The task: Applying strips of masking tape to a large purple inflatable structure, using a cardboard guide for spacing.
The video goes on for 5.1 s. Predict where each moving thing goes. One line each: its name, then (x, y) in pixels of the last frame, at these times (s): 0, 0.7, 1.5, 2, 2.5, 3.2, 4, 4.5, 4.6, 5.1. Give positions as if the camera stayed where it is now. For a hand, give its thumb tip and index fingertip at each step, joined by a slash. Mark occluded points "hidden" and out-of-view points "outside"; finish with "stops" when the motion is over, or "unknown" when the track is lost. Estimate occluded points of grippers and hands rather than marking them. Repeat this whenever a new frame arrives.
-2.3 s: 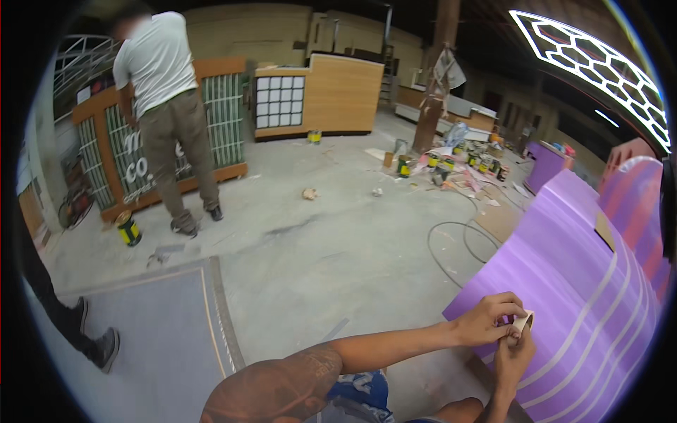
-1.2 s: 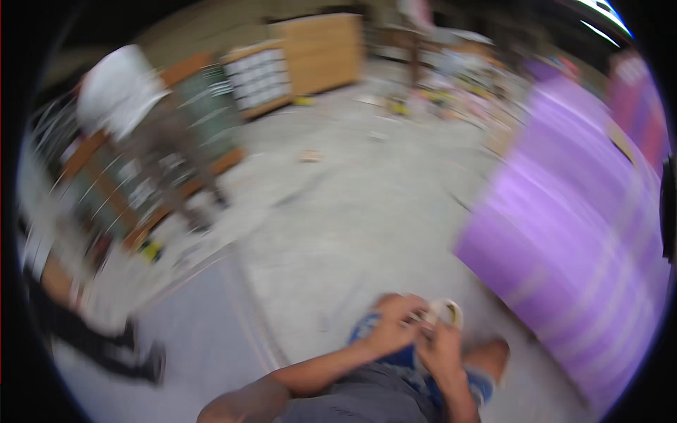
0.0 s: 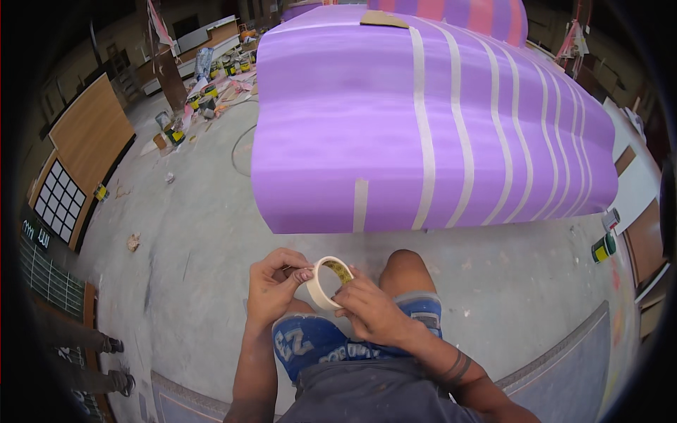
roll of masking tape: (330, 282) (346, 281) (357, 210) (339, 147) (344, 88) (350, 77) stops
left hand: (310, 269)/(308, 266) (312, 144)/(312, 146) (343, 80)/(340, 85) (350, 34)/(349, 36) (354, 19)/(349, 16) stops
right hand: (342, 313)/(336, 304) (344, 302)/(336, 294) (352, 236)/(346, 219) (332, 173)/(335, 152) (340, 95)/(340, 89) (346, 82)/(347, 77) (353, 83)/(351, 80) stops

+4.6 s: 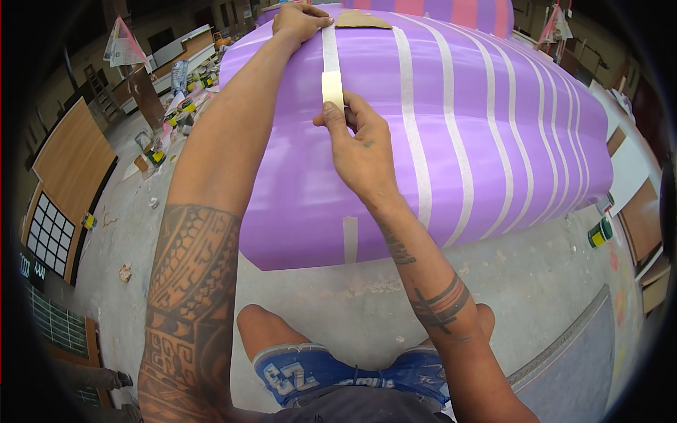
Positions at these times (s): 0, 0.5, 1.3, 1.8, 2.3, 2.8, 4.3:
roll of masking tape: (332, 92) (331, 92) (331, 96) (330, 97) (329, 103) (337, 129) (358, 297)
left hand: (331, 23)/(323, 17) (331, 23)/(322, 17) (333, 23)/(323, 17) (330, 22)/(319, 17) (323, 29)/(325, 26) (326, 42)/(327, 25) (337, 68)/(329, 21)
right hand: (328, 107)/(326, 100) (327, 108)/(325, 101) (329, 112)/(326, 106) (328, 113)/(325, 108) (325, 118)/(326, 109) (334, 142)/(328, 146) (355, 305)/(349, 307)

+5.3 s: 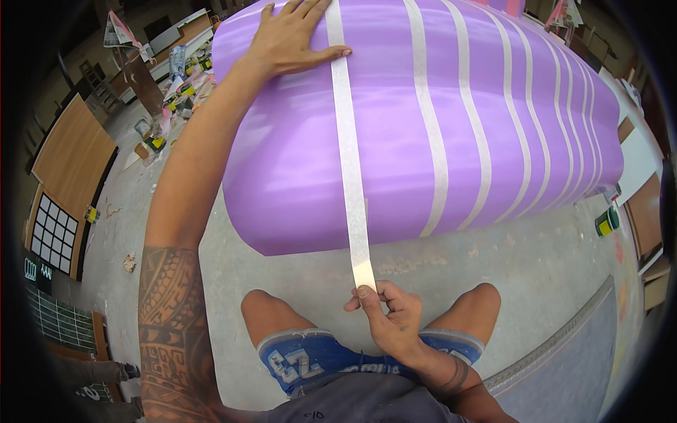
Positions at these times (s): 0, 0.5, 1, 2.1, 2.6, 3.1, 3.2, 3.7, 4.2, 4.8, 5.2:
roll of masking tape: (365, 281) (368, 274) (369, 271) (369, 315) (374, 322) (372, 286) (373, 284) (371, 279) (370, 275) (372, 273) (372, 269)
left hand: (344, 52)/outside (349, 68)/(331, 3) (353, 76)/(336, 8) (340, 51)/(328, 10) (334, 45)/(330, 11) (343, 58)/(334, 11) (344, 59)/(334, 11) (346, 62)/(337, 11) (347, 69)/(334, 14) (349, 84)/(332, 16) (352, 96)/(332, 18)
right hand: (360, 291)/(354, 293) (362, 283)/(356, 284) (364, 280)/(357, 280) (367, 328)/(359, 320) (366, 339)/(360, 336) (369, 302)/(360, 299) (370, 298)/(360, 297) (371, 291)/(360, 291) (371, 285)/(359, 286) stops

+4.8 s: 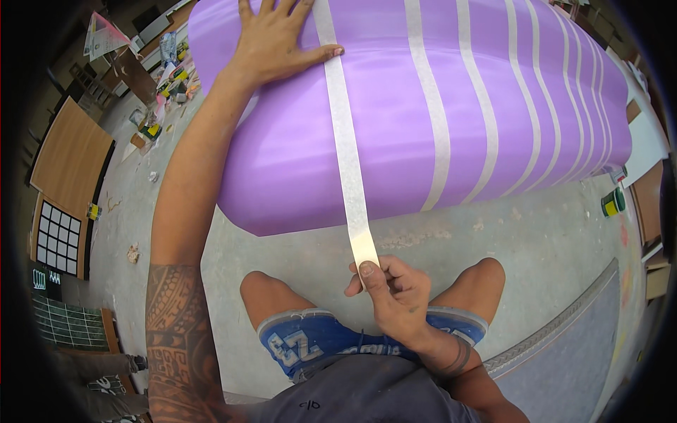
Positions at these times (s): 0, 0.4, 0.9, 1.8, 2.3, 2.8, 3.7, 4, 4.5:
roll of masking tape: (365, 255) (364, 252) (368, 254) (351, 273) (360, 254) (355, 259) (362, 253) (361, 245) (361, 237)
right hand: (365, 267)/(352, 268) (362, 268)/(351, 265) (365, 268)/(353, 265) (357, 295)/(337, 287) (362, 263)/(349, 263) (358, 274)/(343, 266) (362, 264)/(352, 265) (360, 256)/(350, 256) (359, 247)/(350, 250)

